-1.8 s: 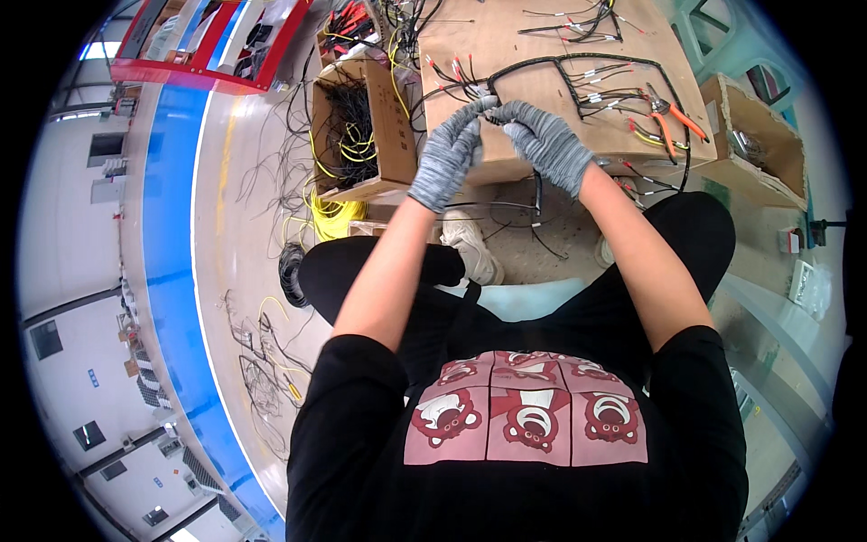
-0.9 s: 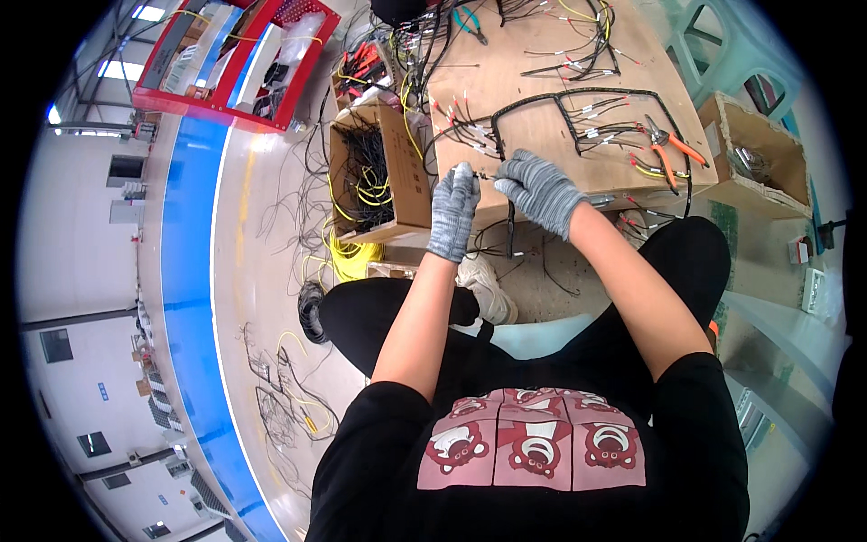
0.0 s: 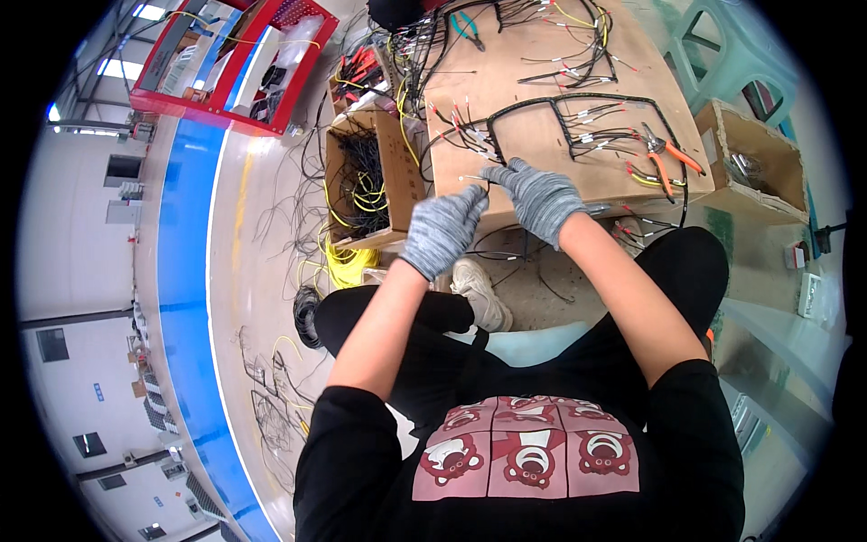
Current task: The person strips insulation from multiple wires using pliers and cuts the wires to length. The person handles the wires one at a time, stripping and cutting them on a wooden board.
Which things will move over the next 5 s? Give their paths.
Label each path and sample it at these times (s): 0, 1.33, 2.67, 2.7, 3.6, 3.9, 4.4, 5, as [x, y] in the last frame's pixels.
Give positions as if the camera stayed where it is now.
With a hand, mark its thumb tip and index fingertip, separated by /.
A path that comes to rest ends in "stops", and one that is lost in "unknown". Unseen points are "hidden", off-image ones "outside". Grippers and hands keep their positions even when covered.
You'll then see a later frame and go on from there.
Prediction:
black branched wire harness: [492, 127] [486, 137] [489, 136] [488, 137] [484, 144] [486, 141] [484, 133] [482, 133]
left hand: [482, 200]/[473, 194] [461, 179]/[456, 178] [477, 209]/[464, 204] [473, 207]/[461, 202] [454, 184]/[462, 185] [468, 188]/[477, 182] [435, 157]/[455, 164] [442, 156]/[461, 162]
right hand: [522, 192]/[492, 172] [507, 196]/[485, 182] [507, 193]/[486, 183] [506, 194]/[485, 184] [495, 199]/[477, 186] [499, 191]/[494, 184] [495, 186]/[498, 176] [484, 180]/[489, 176]

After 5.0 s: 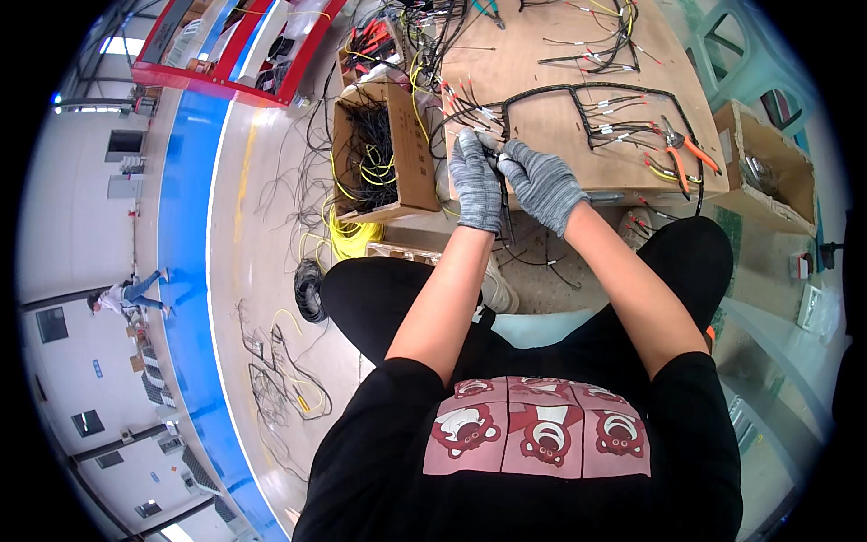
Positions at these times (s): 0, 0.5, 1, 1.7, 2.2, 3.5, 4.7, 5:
thin white plastic strip: [503, 159] [515, 168] [520, 180] [504, 185] [537, 184] hidden hidden hidden
left hand: [462, 133]/[482, 140] [482, 141]/[489, 153] [457, 141]/[454, 151] [458, 207]/[458, 197] [479, 228]/[472, 220] [477, 185]/[484, 185] [499, 201]/[503, 201] [507, 211]/[498, 202]
right hand: [504, 161]/[509, 157] [516, 172]/[517, 155] [548, 183]/[551, 188] [497, 196]/[501, 191] [528, 191]/[530, 189] [523, 202]/[523, 195] [522, 197]/[510, 180] [531, 197]/[518, 183]

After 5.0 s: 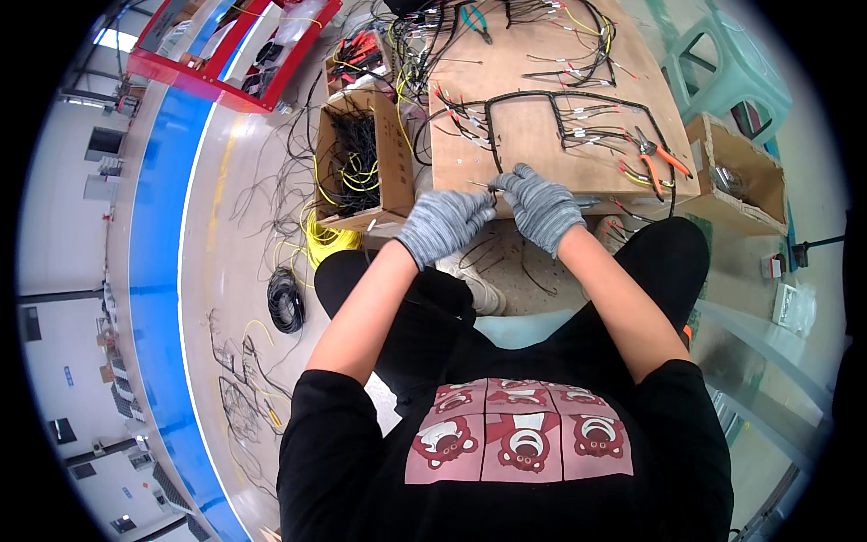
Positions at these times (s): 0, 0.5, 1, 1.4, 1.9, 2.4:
left hand: [490, 209]/[480, 202] [492, 214]/[482, 203] [487, 183]/[487, 185] [481, 173]/[470, 166] [479, 191]/[463, 183] [478, 205]/[464, 196]

